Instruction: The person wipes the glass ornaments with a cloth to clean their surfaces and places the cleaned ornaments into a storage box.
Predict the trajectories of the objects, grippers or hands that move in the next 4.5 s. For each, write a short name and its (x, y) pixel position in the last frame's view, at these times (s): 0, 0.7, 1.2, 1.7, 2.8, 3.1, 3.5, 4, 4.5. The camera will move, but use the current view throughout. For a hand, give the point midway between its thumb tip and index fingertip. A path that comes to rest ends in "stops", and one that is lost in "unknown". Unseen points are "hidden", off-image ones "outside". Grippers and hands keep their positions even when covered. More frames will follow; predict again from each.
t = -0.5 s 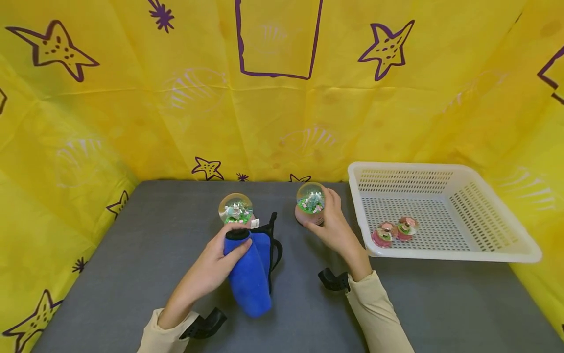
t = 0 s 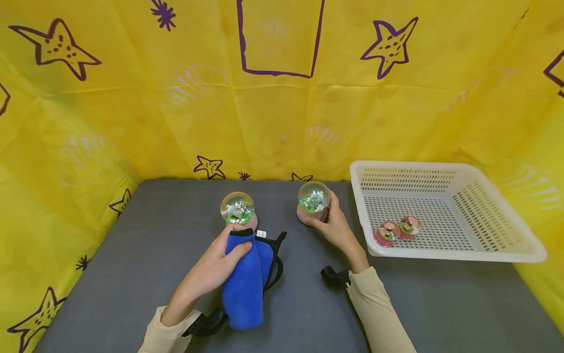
blue cloth with black trim: (247, 277) (240, 252) (240, 245) (239, 243) (230, 231) (239, 250) (242, 246) (236, 252) (239, 252)
large snow globe with pink base: (313, 203) (311, 211) (308, 218) (305, 224) (286, 233) (280, 236) (275, 234) (272, 237) (275, 239)
left hand: (246, 238) (230, 223) (221, 217) (219, 219) (209, 207) (231, 219) (247, 233) (235, 229) (249, 236)
right hand: (314, 204) (311, 220) (301, 227) (297, 233) (287, 236) (283, 237) (279, 236) (273, 239) (276, 240)

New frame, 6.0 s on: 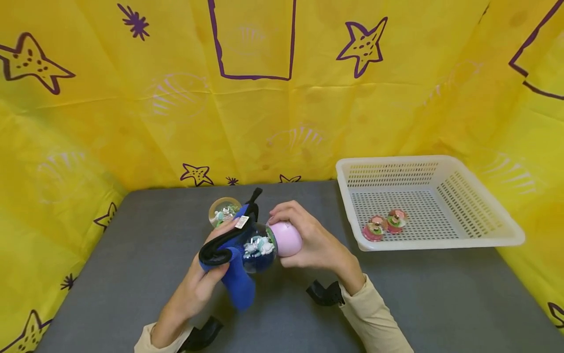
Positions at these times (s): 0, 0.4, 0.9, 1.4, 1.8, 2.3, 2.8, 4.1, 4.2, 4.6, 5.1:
blue cloth with black trim: (232, 256) (230, 254) (232, 253) (232, 254) (232, 254) (223, 265) (234, 263) (224, 268) (223, 266) (228, 259) (234, 252)
large snow globe with pink base: (269, 244) (262, 243) (263, 245) (263, 246) (266, 243) (265, 248) (271, 241) (257, 254) (258, 250) (266, 240) (262, 249)
left hand: (232, 242) (235, 242) (235, 239) (236, 243) (230, 242) (223, 240) (229, 248) (228, 237) (225, 237) (231, 240) (240, 251)
right hand: (270, 243) (264, 245) (267, 244) (267, 244) (269, 242) (268, 246) (274, 240) (261, 252) (263, 249) (269, 240) (265, 249)

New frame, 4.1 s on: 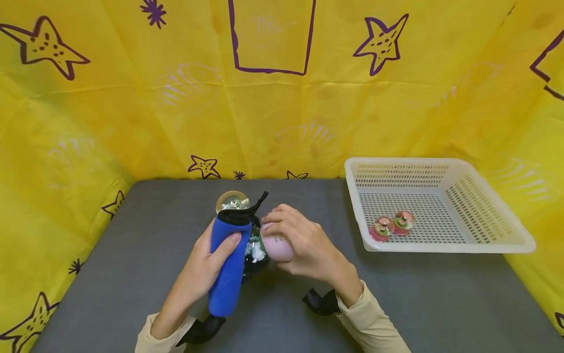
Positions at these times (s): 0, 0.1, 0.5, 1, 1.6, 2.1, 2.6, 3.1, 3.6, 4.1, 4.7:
blue cloth with black trim: (230, 260) (228, 259) (235, 251) (241, 245) (226, 264) (229, 268) (233, 259) (237, 250) (243, 253) (241, 251) (244, 247)
large snow globe with pink base: (263, 248) (264, 244) (272, 234) (268, 243) (264, 248) (263, 246) (272, 233) (272, 234) (279, 241) (270, 232) (272, 226)
left hand: (234, 230) (231, 230) (238, 233) (247, 244) (234, 236) (230, 236) unknown
right hand: (267, 246) (269, 244) (276, 234) (271, 243) (268, 248) (271, 244) (280, 234) (277, 238) (282, 246) (276, 236) (279, 230)

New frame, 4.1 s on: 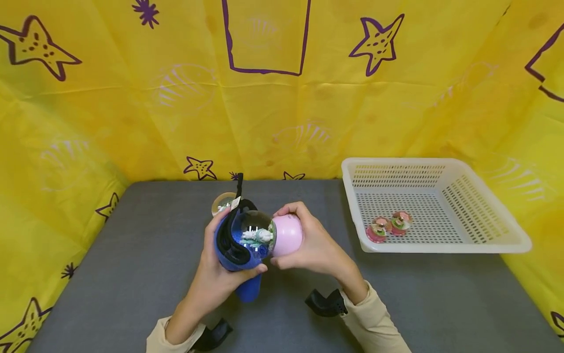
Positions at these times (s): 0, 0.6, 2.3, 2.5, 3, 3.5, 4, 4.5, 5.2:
blue cloth with black trim: (237, 254) (240, 250) (237, 271) (236, 256) (233, 251) (237, 251) (229, 249) (245, 267) (229, 268)
large snow globe with pink base: (266, 234) (268, 228) (267, 235) (267, 233) (266, 233) (269, 245) (276, 240) (275, 241) (272, 248)
left hand: (242, 240) (236, 235) (240, 239) (242, 237) (237, 234) (242, 237) (229, 232) (253, 243) (237, 238)
right hand: (272, 239) (276, 232) (275, 236) (269, 237) (257, 238) (257, 241) (267, 231) (267, 233) (268, 236)

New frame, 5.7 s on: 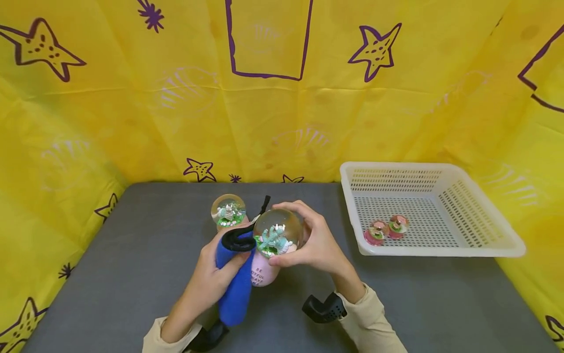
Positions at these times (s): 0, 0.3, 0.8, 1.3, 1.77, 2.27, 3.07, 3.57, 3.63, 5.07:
blue cloth with black trim: (235, 270) (224, 274) (229, 278) (242, 277) (228, 275) (223, 288) (228, 273) (238, 273) (236, 273) (225, 271)
large snow globe with pink base: (273, 245) (271, 258) (275, 255) (278, 250) (272, 256) (271, 261) (272, 248) (273, 248) (272, 250) (267, 253)
left hand: (245, 240) (238, 235) (242, 248) (253, 248) (238, 237) (231, 245) (236, 243) (248, 246) (246, 244) (233, 237)
right hand: (268, 236) (267, 244) (271, 242) (269, 238) (272, 241) (280, 245) (270, 237) (266, 241) (265, 244) (263, 246)

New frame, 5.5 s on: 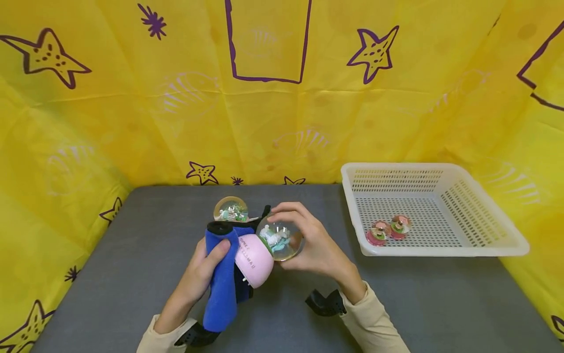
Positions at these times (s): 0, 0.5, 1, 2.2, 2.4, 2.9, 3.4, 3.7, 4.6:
blue cloth with black trim: (225, 274) (239, 273) (216, 258) (226, 261) (225, 261) (225, 263) (228, 266) stops
large snow globe with pink base: (268, 249) (276, 233) (275, 233) (336, 201) (363, 192) (404, 193) (441, 201) (447, 206) (428, 224)
left hand: (230, 240) (240, 237) (212, 228) (222, 232) (222, 232) (224, 233) (228, 235) stops
right hand: (269, 243) (283, 230) (281, 231) (339, 201) (364, 192) (409, 192) (452, 199) (461, 205) (432, 218)

